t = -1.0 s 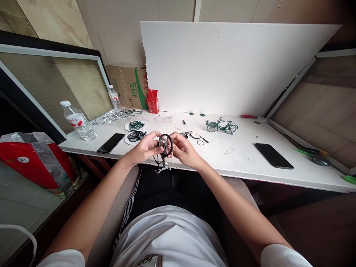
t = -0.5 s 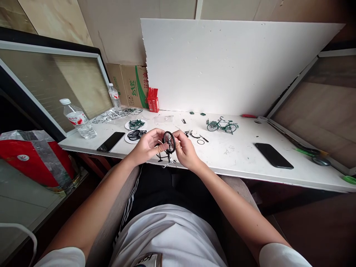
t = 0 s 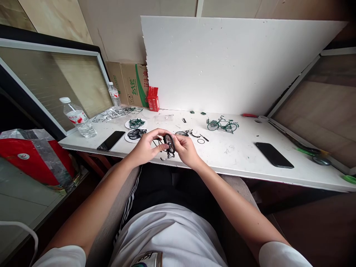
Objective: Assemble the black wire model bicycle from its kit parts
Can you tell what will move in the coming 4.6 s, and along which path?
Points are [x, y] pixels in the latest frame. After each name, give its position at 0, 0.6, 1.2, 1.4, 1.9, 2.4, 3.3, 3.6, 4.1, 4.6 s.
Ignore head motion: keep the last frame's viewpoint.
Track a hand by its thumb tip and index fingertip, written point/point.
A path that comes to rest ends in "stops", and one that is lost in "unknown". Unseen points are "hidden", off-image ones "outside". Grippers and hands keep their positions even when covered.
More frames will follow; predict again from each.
left hand: [171, 145]/[171, 135] [166, 138]/[169, 126] [168, 142]/[169, 124] [167, 142]/[167, 122] [169, 145]/[169, 124] [167, 141]/[164, 119] [171, 147]/[166, 140] [169, 144]/[167, 134] [172, 145]/[170, 137] [172, 144]/[172, 138]
right hand: [171, 135]/[175, 148] [168, 138]/[169, 138] [171, 140]/[170, 141] [170, 140]/[170, 144] [171, 133]/[176, 150] [170, 138]/[171, 140] [170, 139]/[170, 139] [171, 140]/[170, 141] [172, 136]/[177, 146] [179, 127]/[179, 145]

